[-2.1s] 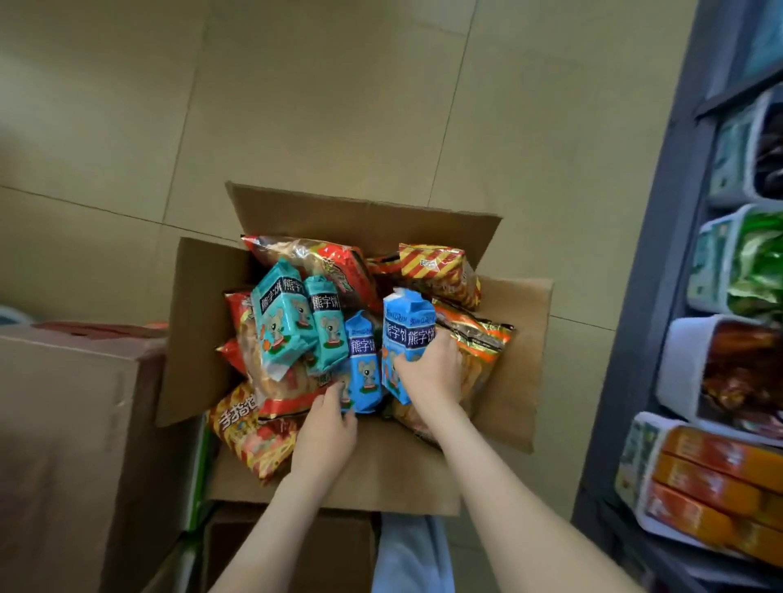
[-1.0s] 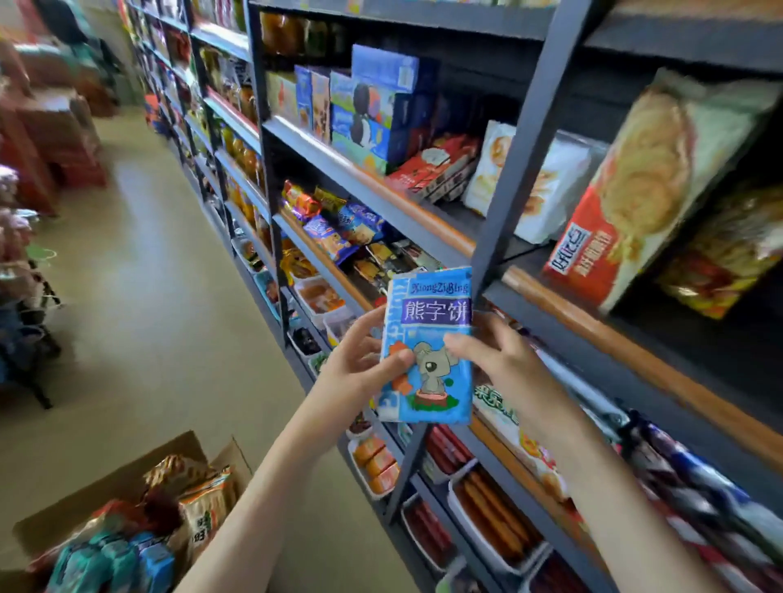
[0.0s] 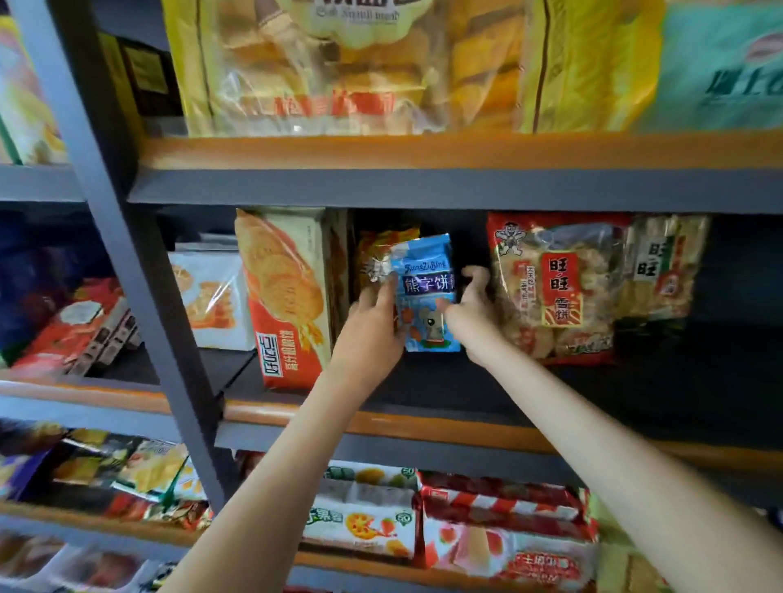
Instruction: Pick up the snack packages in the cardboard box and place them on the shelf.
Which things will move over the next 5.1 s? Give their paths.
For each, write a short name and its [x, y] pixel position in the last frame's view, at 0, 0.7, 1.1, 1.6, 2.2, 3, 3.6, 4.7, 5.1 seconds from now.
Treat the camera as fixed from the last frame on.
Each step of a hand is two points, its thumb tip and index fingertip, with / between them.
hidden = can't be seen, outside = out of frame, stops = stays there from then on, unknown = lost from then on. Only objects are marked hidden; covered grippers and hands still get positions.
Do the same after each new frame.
blue koala biscuit pack: [426, 295] [438, 288] [444, 274] [451, 277] [453, 239] stops
yellow striped finger biscuit bag: [383, 259] [385, 274] stops
left hand: [405, 320]/[392, 268] [381, 320]/[390, 261] [382, 324]/[390, 260] [394, 326]/[391, 260] [376, 356]/[382, 344] outside outside outside outside
right hand: [444, 298]/[462, 268] [432, 329]/[441, 262] [421, 317]/[428, 258] [446, 314]/[440, 271] [401, 339]/[401, 317] outside outside outside outside

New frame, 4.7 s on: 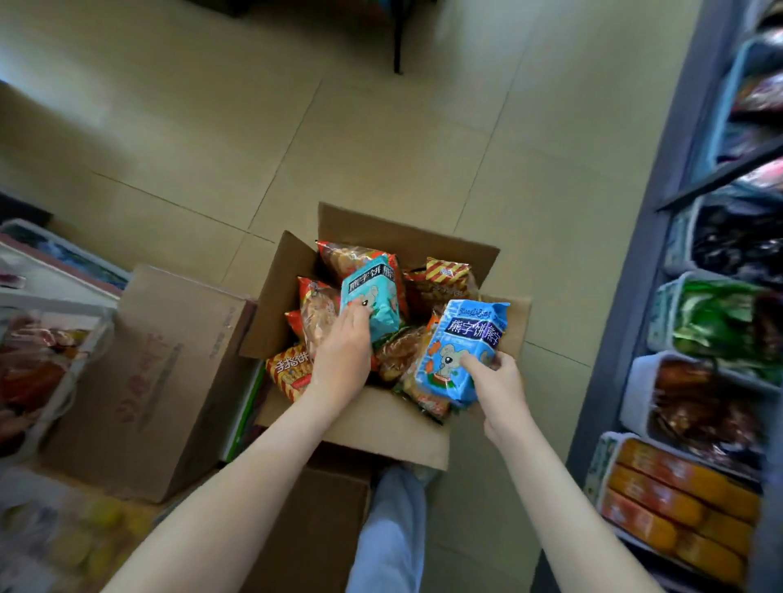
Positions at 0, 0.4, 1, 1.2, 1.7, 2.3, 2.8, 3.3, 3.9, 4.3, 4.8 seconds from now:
blue koala biscuit pack: [461, 350] [488, 372] outside hidden hidden hidden hidden hidden hidden hidden hidden
teal koala biscuit pack: [372, 295] [412, 343] [394, 352] stops
left hand: [366, 346]/[361, 314] [390, 384]/[400, 362] outside unknown
right hand: [461, 355]/[479, 349] [489, 378]/[505, 372] outside unknown

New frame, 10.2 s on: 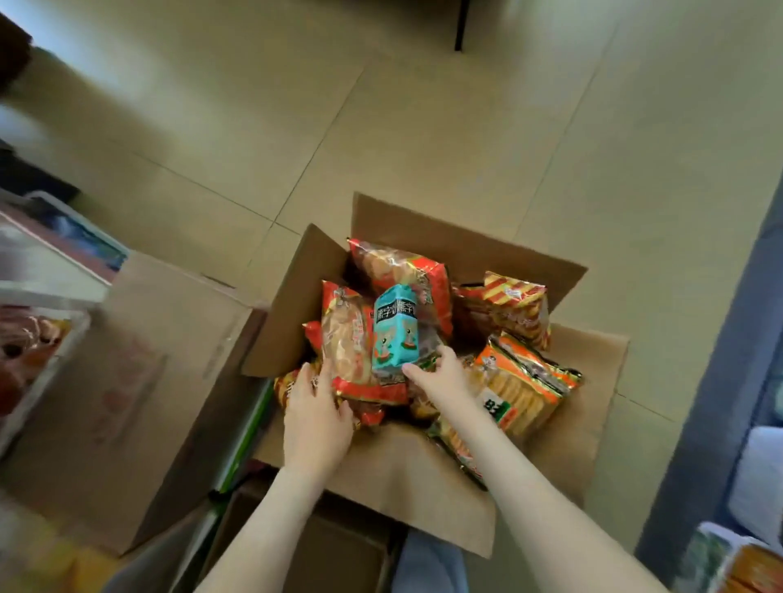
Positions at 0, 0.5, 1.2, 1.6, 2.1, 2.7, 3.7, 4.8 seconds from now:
teal koala biscuit pack: [395, 330] [447, 361] hidden hidden hidden hidden hidden hidden
left hand: [345, 396]/[324, 355] [386, 386]/[378, 360] unknown
right hand: [400, 363]/[434, 346] [435, 372]/[460, 355] unknown

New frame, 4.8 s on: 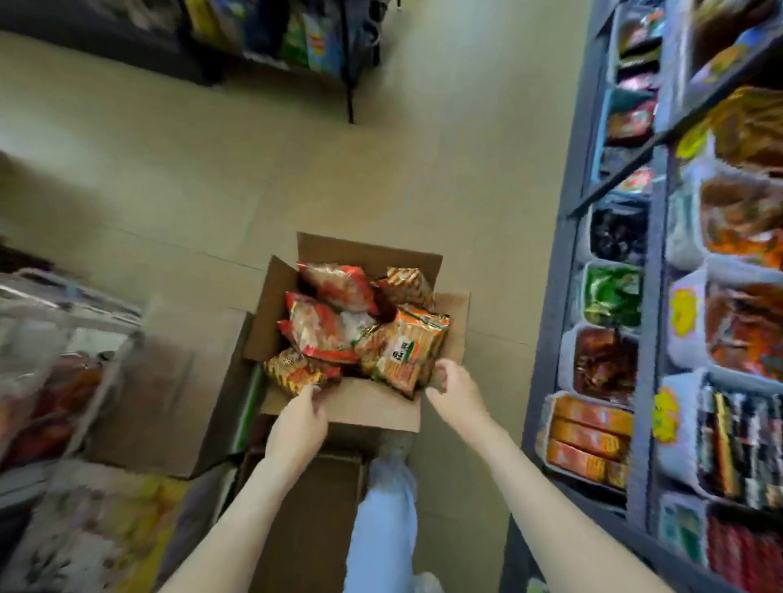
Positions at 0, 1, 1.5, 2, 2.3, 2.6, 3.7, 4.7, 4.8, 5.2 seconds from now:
orange-edged rice cracker bag: [409, 348] [454, 349] outside hidden hidden hidden hidden hidden hidden hidden
left hand: [321, 403]/[318, 386] [435, 360]/[416, 322] outside/[749, 454] unknown
right hand: [429, 389]/[434, 363] [451, 360]/[460, 351] outside unknown

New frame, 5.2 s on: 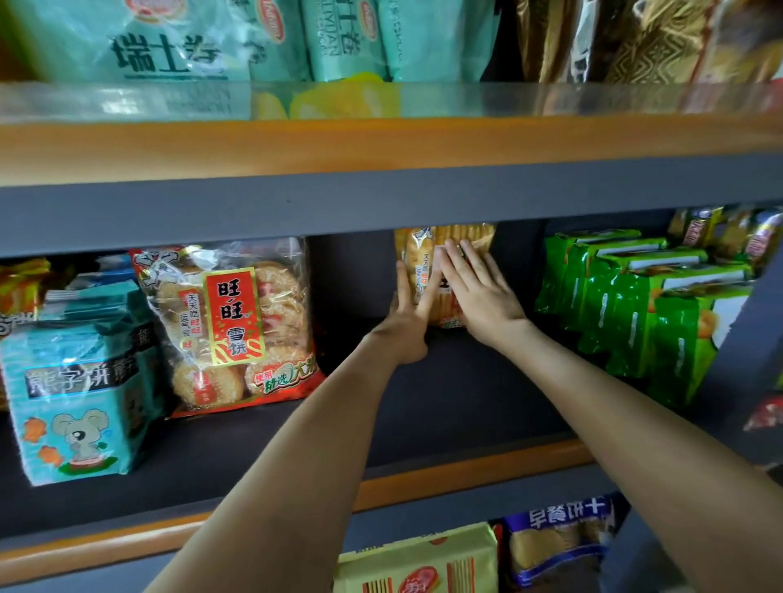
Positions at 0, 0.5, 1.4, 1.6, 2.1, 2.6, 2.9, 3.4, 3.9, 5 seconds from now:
orange-edged rice cracker bag: [443, 271] [471, 270] [428, 350] hidden hidden hidden hidden hidden hidden hidden
left hand: [409, 340]/[436, 258] [441, 341]/[454, 271] outside/[83, 574] outside unknown
right hand: [467, 301]/[452, 246] [486, 309]/[466, 248] outside outside outside outside outside outside unknown

